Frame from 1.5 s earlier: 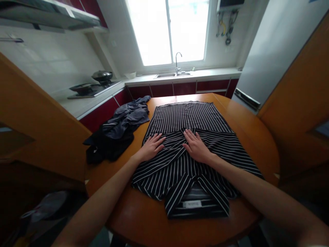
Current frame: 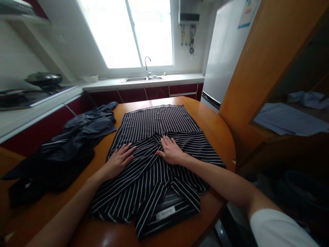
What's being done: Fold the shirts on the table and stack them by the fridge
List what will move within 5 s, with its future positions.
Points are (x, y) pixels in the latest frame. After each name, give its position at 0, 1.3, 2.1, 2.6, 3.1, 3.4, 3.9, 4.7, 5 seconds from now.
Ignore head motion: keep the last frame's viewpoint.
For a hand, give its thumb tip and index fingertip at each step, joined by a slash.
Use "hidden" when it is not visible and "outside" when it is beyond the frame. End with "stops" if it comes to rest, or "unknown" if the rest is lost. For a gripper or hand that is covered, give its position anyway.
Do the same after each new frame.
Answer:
black shirt with white stripes: (159, 155) (170, 154) (169, 154) (169, 153) (166, 155) stops
left hand: (133, 156)/(136, 147) (116, 152)/(119, 150) (113, 190)/(122, 172) (119, 162)/(121, 152) (128, 165)/(129, 153) (133, 162)/(134, 150) (164, 154)/(170, 144) (162, 148)/(159, 138) (164, 150)/(159, 137)
right hand: (156, 152)/(161, 140) (202, 122)/(202, 119) (201, 122)/(201, 120) (200, 122)/(200, 120) (199, 121)/(199, 120) (199, 121)/(198, 120) (199, 121)/(198, 121) (198, 122)/(198, 121) (197, 120)/(197, 118)

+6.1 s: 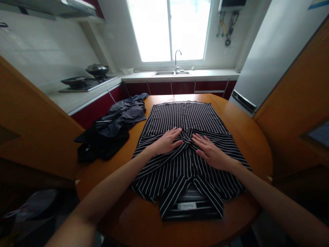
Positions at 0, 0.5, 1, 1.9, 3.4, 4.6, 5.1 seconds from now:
black shirt with white stripes: (187, 148) (190, 150) (189, 150) (188, 141) stops
left hand: (183, 142)/(184, 131) (171, 230)/(184, 186) (163, 209)/(177, 194) (171, 165)/(171, 157) (174, 157)/(171, 151) (181, 170)/(183, 153) (154, 173)/(156, 156)
right hand: (196, 153)/(190, 139) (220, 226)/(203, 189) (221, 206)/(207, 194) (207, 158)/(203, 155) (204, 157)/(207, 160) (194, 174)/(193, 154) (217, 176)/(218, 155)

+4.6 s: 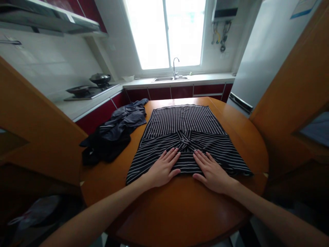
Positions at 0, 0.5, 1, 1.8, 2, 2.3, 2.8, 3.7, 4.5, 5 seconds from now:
left hand: (180, 170)/(182, 153) (154, 173)/(156, 156) (129, 179)/(132, 160) (139, 177)/(146, 160) (165, 164)/(169, 148) (185, 165)/(187, 150) (185, 166)/(186, 151) (192, 177)/(196, 159) (166, 189)/(173, 169) (178, 176)/(179, 155)
right hand: (193, 173)/(192, 154) (215, 175)/(215, 154) (239, 172)/(238, 153) (246, 168)/(239, 150) (222, 157)/(218, 141) (188, 169)/(187, 152) (189, 171)/(188, 154) (193, 170)/(189, 153) (217, 180)/(218, 161) (194, 171)/(193, 153)

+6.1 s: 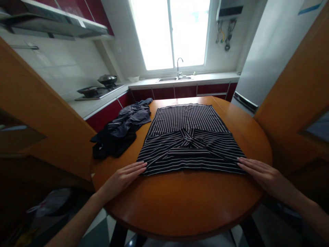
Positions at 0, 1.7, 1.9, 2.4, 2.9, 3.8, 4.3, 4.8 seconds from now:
black shirt with white stripes: (189, 139) (187, 134) (186, 134) (185, 130) stops
left hand: (137, 175)/(148, 170) (151, 129)/(152, 130) (154, 130)/(154, 130) (154, 125)/(153, 125) (157, 123)/(155, 122) (183, 133)/(180, 127) (153, 134)/(151, 129) (147, 151)/(160, 144)
right hand: (254, 174)/(239, 165) (228, 127)/(227, 128) (223, 128)/(223, 128) (218, 121)/(217, 121) (219, 120)/(219, 120) (194, 132)/(195, 126) (222, 127)/(225, 122) (224, 148)/(212, 142)

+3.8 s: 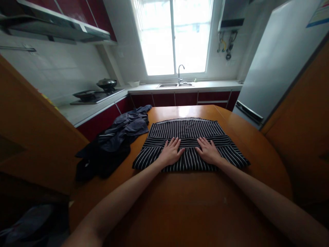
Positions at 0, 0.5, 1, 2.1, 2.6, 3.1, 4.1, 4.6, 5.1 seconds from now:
black shirt with white stripes: (188, 144) (188, 143) (188, 145) (188, 163) (189, 162) (188, 161) (185, 160) (185, 160) (191, 160)
left hand: (184, 149)/(181, 140) (149, 148)/(147, 141) (141, 171)/(157, 162) (148, 151)/(146, 149) (149, 150)/(148, 150) (148, 146)/(147, 148) (190, 171)/(193, 159) (190, 171)/(193, 158) (192, 173)/(190, 158)
right hand: (196, 147)/(197, 139) (228, 142)/(230, 136) (231, 169)/(218, 161) (230, 152)/(229, 150) (229, 151)/(230, 154) (227, 147)/(228, 149) (214, 174)/(214, 158) (233, 164)/(234, 150) (192, 166)/(190, 154)

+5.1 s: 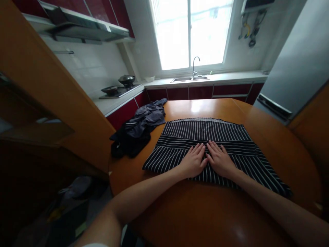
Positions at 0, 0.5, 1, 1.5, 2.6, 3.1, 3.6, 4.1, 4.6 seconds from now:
black shirt with white stripes: (207, 150) (208, 153) (205, 151) (203, 152) (202, 155) (205, 147) (204, 161) (201, 160) (203, 162)
left hand: (207, 161)/(206, 148) (164, 157)/(163, 148) (199, 156)/(198, 145) unknown
right hand: (207, 155)/(205, 145) (207, 155)/(206, 145) (203, 160)/(202, 149) (243, 138)/(244, 132) (235, 122)/(238, 122) (262, 122)/(262, 123) (268, 169)/(257, 166) (253, 174)/(241, 170) (253, 181)/(245, 180)

